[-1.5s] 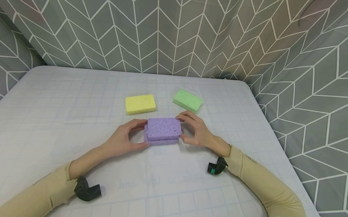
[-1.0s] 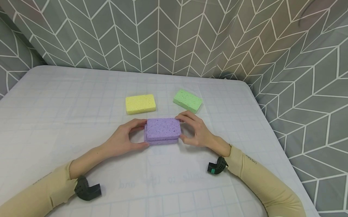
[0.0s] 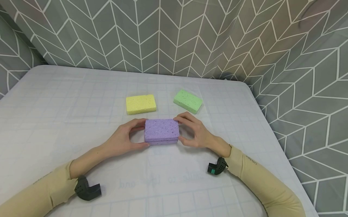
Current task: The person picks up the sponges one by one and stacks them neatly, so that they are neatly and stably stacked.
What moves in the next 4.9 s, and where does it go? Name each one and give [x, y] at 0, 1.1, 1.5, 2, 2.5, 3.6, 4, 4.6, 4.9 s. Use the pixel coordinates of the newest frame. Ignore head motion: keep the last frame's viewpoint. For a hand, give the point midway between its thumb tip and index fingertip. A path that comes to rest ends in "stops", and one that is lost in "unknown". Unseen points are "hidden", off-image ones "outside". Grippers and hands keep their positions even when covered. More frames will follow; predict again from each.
right hand: [175, 129] [175, 129] [175, 129] [175, 129] [175, 129] [175, 125] [175, 124] stops

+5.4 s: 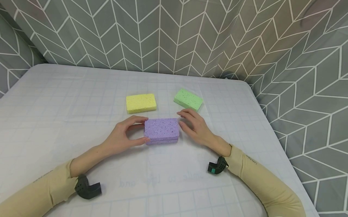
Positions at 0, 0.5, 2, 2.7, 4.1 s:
right hand: [178, 119] [180, 115] [191, 107] [195, 105] [198, 103]

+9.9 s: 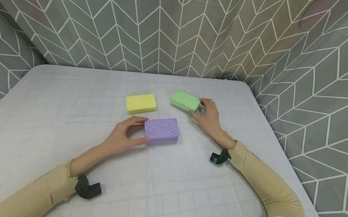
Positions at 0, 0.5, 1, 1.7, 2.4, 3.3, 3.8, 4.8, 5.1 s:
green sponge: [185, 101] [184, 102] [183, 102] [181, 104] [179, 105] [177, 108] stops
right hand: [193, 106] [192, 106] [191, 106] [190, 108] [189, 109] [187, 111] stops

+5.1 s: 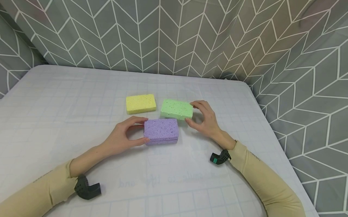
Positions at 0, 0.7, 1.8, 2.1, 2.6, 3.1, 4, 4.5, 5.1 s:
green sponge: [177, 109] [177, 109] [177, 111] [177, 111] [176, 111] [176, 112] [175, 114] [174, 115] [173, 117]

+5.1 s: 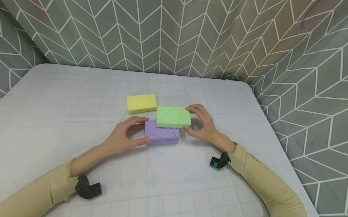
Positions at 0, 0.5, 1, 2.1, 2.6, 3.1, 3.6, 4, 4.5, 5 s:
green sponge: [173, 117] [172, 117] [170, 119] [166, 122] [165, 123] [163, 125] stops
right hand: [184, 117] [183, 118] [182, 119] [177, 122] [177, 123] [175, 125] stops

